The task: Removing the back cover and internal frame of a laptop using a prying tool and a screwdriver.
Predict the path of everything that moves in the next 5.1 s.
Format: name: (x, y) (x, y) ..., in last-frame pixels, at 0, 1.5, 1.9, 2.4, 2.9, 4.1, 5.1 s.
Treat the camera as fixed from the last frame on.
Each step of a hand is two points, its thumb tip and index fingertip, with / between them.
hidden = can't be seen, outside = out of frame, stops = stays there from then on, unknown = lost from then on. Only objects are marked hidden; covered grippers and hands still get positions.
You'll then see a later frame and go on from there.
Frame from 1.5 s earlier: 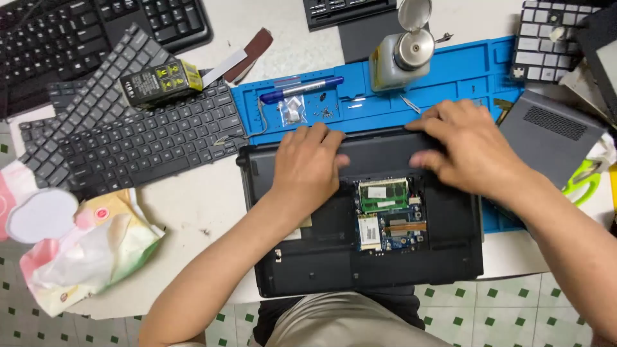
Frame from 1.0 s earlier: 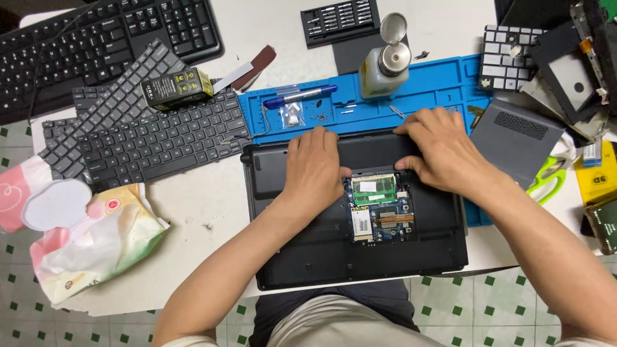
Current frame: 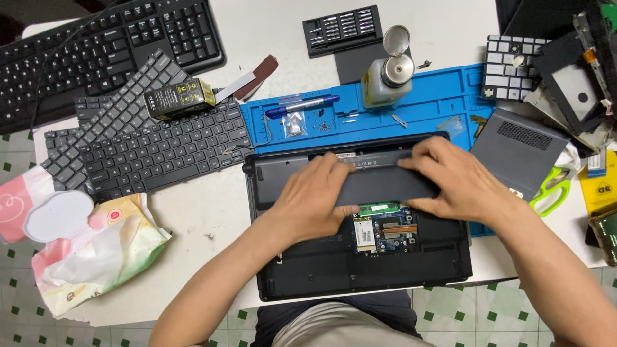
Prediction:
black laptop battery: (376, 179) (378, 161) (378, 160) (379, 158) (375, 163) stops
black laptop: (360, 220) (360, 220) (360, 220) (361, 216) (358, 217) (359, 218) (348, 317)
left hand: (357, 212)/(352, 170) (350, 183)/(353, 143) (353, 181)/(352, 146) (334, 179)/(327, 141) (329, 181)/(325, 146) (321, 181)/(323, 136) outside
right hand: (408, 200)/(403, 166) (398, 175)/(385, 147) (403, 173)/(391, 145) (415, 168)/(402, 133) (413, 177)/(397, 140) (476, 152)/(491, 119) (486, 219)/(493, 211)

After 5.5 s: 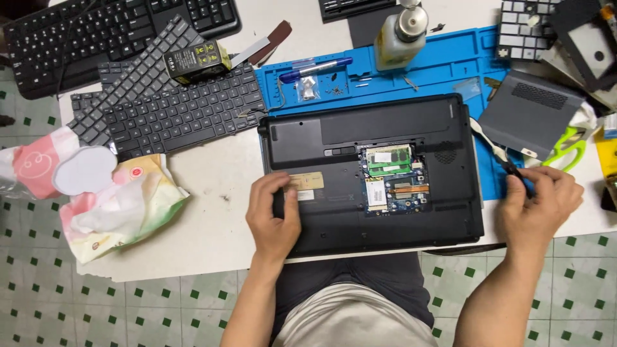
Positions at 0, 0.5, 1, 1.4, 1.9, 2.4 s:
blue and white toothbrush: (499, 154) (500, 151) (539, 160) (544, 168) (501, 181) (490, 167)
left hand: (289, 188)/(289, 180) (280, 196)/(268, 182) (279, 212)/(277, 198) (275, 197)/(280, 197) (273, 192)/(285, 192) (256, 185)/(263, 181)
right hand: (513, 174)/(521, 175) (513, 170)/(516, 159) (546, 183)/(545, 174) (550, 181)/(533, 187) (486, 177)/(481, 178) (462, 163)/(451, 166)

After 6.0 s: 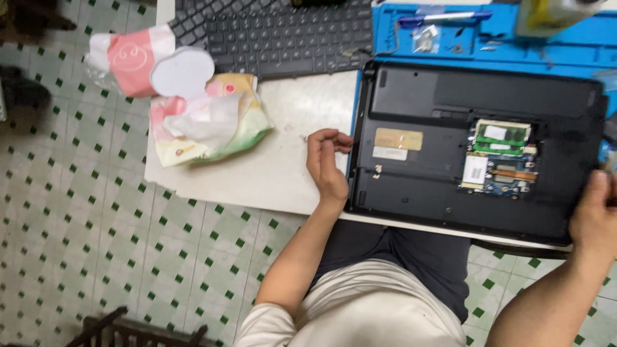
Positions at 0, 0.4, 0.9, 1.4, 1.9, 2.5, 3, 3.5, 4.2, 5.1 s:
blue and white toothbrush: hidden outside (613, 151) (600, 156) (600, 156) (600, 156) outside (604, 160) stops
left hand: (327, 142)/(337, 133) (331, 140)/(337, 133) (329, 144)/(331, 139) (327, 144)/(329, 137) (329, 145)/(332, 139) (334, 149)/(339, 148) (329, 151)/(330, 146) (325, 152)/(322, 146) (330, 149)/(320, 141) (325, 152)/(322, 146)
right hand: (597, 175)/(607, 171) outside outside outside outside (590, 180)/(605, 179) outside outside outside outside

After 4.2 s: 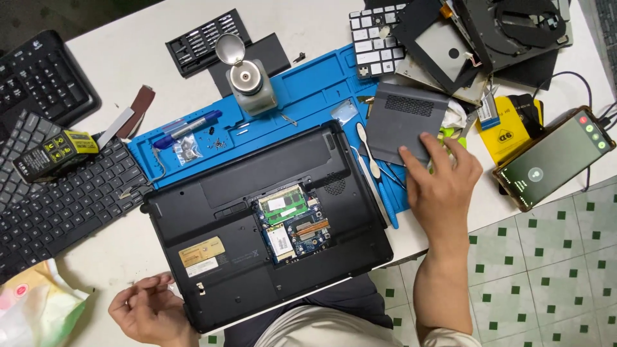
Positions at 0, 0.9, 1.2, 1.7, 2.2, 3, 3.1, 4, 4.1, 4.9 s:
dark gray vented cover panel: (407, 123) (397, 153) (334, 214) (313, 229) (294, 234) (286, 230) (285, 230) (295, 226) stops
right hand: (415, 167)/(405, 149) (444, 179)/(430, 173) (376, 238)/(362, 230) (343, 253)/(332, 246) (323, 258)/(312, 251) (309, 255)/(299, 249) (312, 259)/(298, 249) (311, 230)/(303, 193) (281, 177)/(280, 143) (182, 189)/(197, 175)

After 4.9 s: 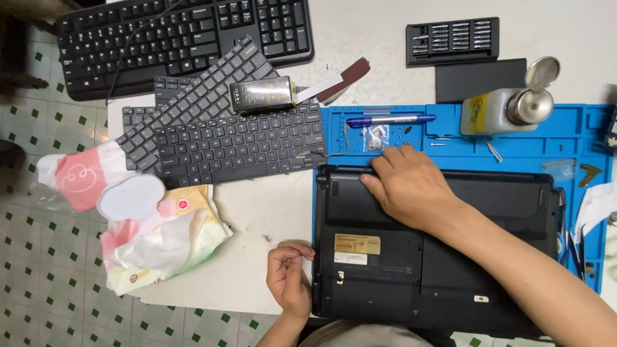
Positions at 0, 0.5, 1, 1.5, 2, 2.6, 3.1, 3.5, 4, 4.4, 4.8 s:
black precision screwdriver: hidden hidden hidden (563, 269) (563, 269) (563, 269) (563, 269) (546, 265) (576, 305) (503, 288) (486, 282)
left hand: (296, 257)/(300, 258) (294, 258)/(292, 258) (287, 256)/(282, 255) (288, 260)/(282, 257) (289, 259)/(283, 255) (290, 259)/(284, 255) (287, 259)/(282, 258) (286, 261)/(281, 261) (387, 282)/(396, 266) (477, 284)/(477, 273) (481, 269)/(480, 251)
right hand: (366, 180)/(379, 170) (359, 188)/(359, 167) (522, 294)/(525, 260) (595, 327)/(588, 314) (579, 308)/(586, 300) (561, 307)/(564, 288) (557, 302)/(563, 284) (547, 294)/(561, 289) (594, 329)/(594, 317) (528, 301)/(522, 292) (485, 297)/(476, 278)

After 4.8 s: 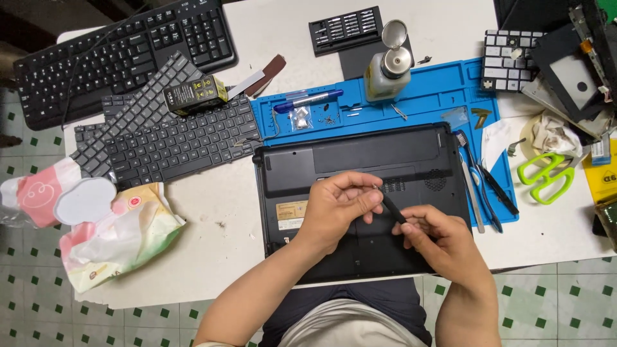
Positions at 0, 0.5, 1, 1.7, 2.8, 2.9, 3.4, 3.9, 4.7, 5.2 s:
black precision screwdriver: (395, 211) (392, 222) (451, 218) (532, 190) (519, 193) (518, 192) (515, 190) (512, 190) stops
small silver screwdriver bit: (379, 188) (381, 190) (335, 146) (357, 101) (361, 102) (361, 102) (358, 105) stops
left hand: (381, 196)/(381, 184) (388, 198)/(383, 188) (336, 145)/(336, 145) (357, 117)/(353, 102) (359, 113)/(363, 112) (359, 113)/(362, 111) (368, 114)/(369, 113) (342, 116)/(348, 111) (340, 118)/(336, 123) (343, 115)/(337, 113)
right hand: (406, 230)/(398, 216) (402, 241)/(383, 223) (457, 227)/(454, 210) (521, 197)/(521, 188) (509, 201)/(514, 192) (508, 199)/(512, 191) (509, 199)/(509, 190) (505, 198)/(508, 190) stops

